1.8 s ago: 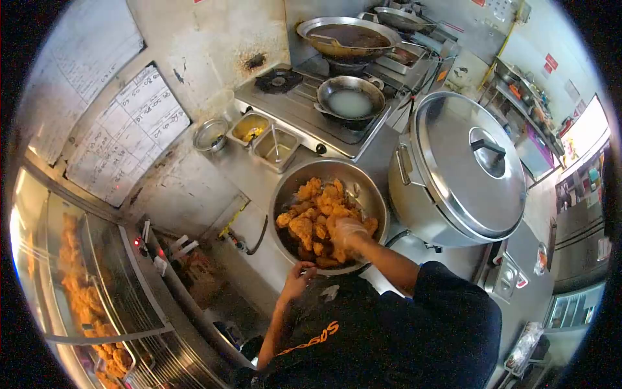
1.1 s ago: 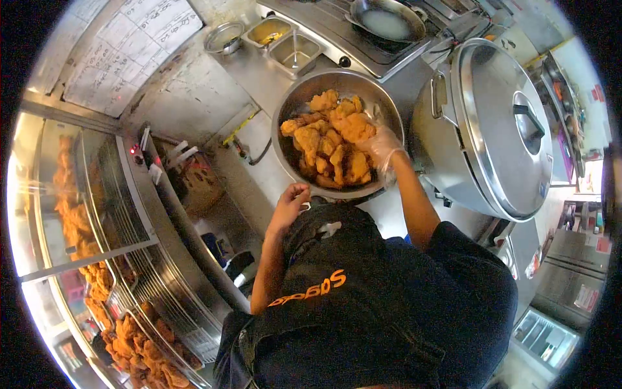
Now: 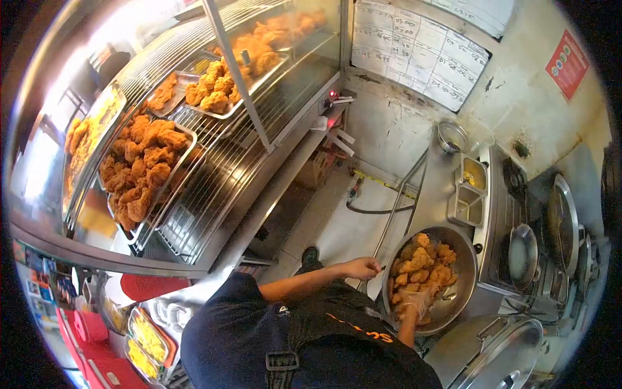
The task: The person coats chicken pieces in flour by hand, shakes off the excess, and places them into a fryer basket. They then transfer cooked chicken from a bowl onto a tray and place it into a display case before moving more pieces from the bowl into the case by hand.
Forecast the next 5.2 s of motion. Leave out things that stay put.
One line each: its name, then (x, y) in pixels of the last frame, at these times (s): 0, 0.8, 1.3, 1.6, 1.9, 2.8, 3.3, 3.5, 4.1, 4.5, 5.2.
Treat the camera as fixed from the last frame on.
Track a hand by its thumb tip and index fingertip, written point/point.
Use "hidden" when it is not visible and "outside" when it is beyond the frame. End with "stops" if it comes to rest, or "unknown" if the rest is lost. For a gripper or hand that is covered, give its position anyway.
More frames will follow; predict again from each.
handful of fried chicken: (416, 295) (426, 257) (90, 117) (87, 104) (100, 102) stops
handful of fried chicken: hidden hidden hidden hidden hidden (419, 301) (416, 303) (424, 299) (412, 294) (414, 305) (234, 134)
left hand: (378, 274)/(378, 271) (354, 265)/(355, 262) (265, 269)/(270, 266) (239, 272)/(244, 269) (237, 270)/(242, 268) (369, 270)/(366, 269) (403, 276)/(391, 279) (395, 275)/(382, 277) (397, 278)/(387, 283) (387, 285)/(378, 286) (276, 268)/(279, 268)
right hand: (402, 292)/(416, 287) (414, 270)/(411, 249) (51, 138)/(66, 128) (65, 120)/(73, 118) (77, 105)/(87, 87) (443, 295)/(445, 293) (449, 295)/(450, 293) (438, 303)/(436, 301) (411, 302)/(411, 296) (425, 309)/(420, 303) (253, 119)/(248, 106)

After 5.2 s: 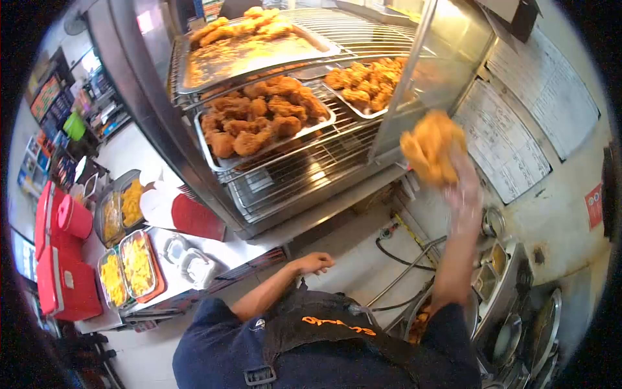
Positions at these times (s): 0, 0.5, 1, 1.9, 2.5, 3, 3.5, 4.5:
handful of fried chicken: (432, 148) (208, 31) (219, 29) stops
handful of fried chicken: hidden hidden hidden (446, 332) (450, 339) (452, 337) (442, 342) (335, 48)
left hand: (333, 264)/(332, 265) (282, 266)/(285, 266) (308, 253)/(309, 254) (421, 315)/(424, 309) (425, 304)/(425, 299) (421, 310)/(420, 303) (423, 315)/(426, 309) (321, 267)/(320, 268)
right hand: (457, 150)/(443, 136) (211, 25)/(214, 17) outside (445, 322)/(437, 325) (450, 328)/(448, 335) (437, 333)/(441, 340) (432, 334)/(434, 339) (347, 22)/(334, 28)

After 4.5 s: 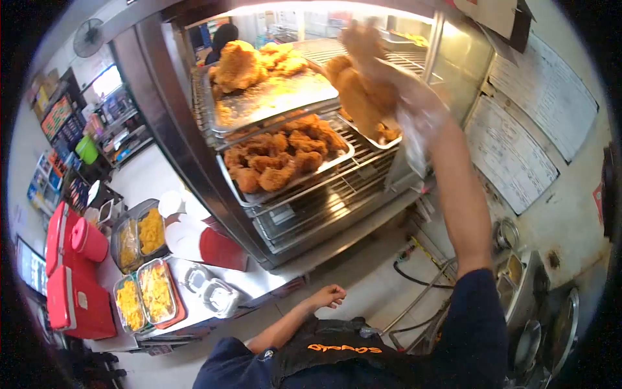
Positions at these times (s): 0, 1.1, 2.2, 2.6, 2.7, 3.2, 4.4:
handful of fried chicken: (477, 325) (477, 325) (481, 331) (478, 330) (478, 330) (502, 286) (314, 69)
left hand: (345, 293)/(344, 294) (440, 321)/(440, 320) (444, 323)/(445, 318) (442, 324)/(443, 317) (441, 323)/(442, 318) (432, 314)/(429, 313) (353, 288)/(352, 288)
right hand: (373, 69)/(358, 72) (496, 301)/(492, 300) (485, 335)/(478, 336) (477, 330)/(472, 330) (477, 329)/(473, 333) (510, 283)/(506, 274) (397, 68)/(396, 76)

